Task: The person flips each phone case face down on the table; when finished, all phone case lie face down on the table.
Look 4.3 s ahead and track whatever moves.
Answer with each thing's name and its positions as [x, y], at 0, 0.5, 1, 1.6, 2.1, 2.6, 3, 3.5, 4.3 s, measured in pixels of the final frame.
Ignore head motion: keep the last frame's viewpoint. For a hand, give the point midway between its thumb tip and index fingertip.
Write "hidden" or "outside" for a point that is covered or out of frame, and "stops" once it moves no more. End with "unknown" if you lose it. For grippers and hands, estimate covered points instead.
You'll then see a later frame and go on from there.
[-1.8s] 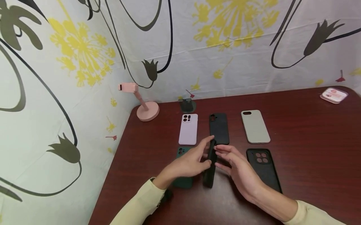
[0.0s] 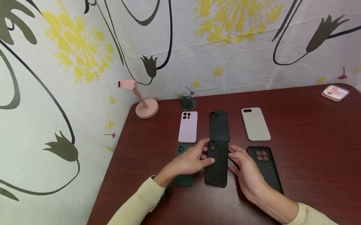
left hand: [216, 149] [216, 152] [216, 153] [216, 152] [230, 146] [251, 147] [257, 144] [261, 151] [262, 149]
right hand: [235, 149] [234, 150] [232, 150] [233, 148] [245, 142] [266, 145] [276, 146] [277, 147] unknown

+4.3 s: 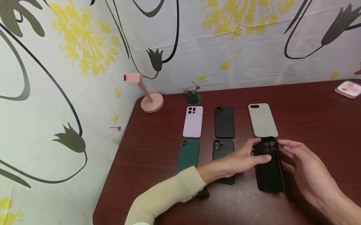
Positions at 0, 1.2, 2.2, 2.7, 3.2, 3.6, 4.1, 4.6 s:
black phone case with cartoon print: [269, 164] [257, 162] [259, 160] [261, 161] [265, 165] [266, 166] stops
left hand: [269, 147] [264, 150] [255, 146] [257, 148] [259, 148] [261, 148] [262, 150] unknown

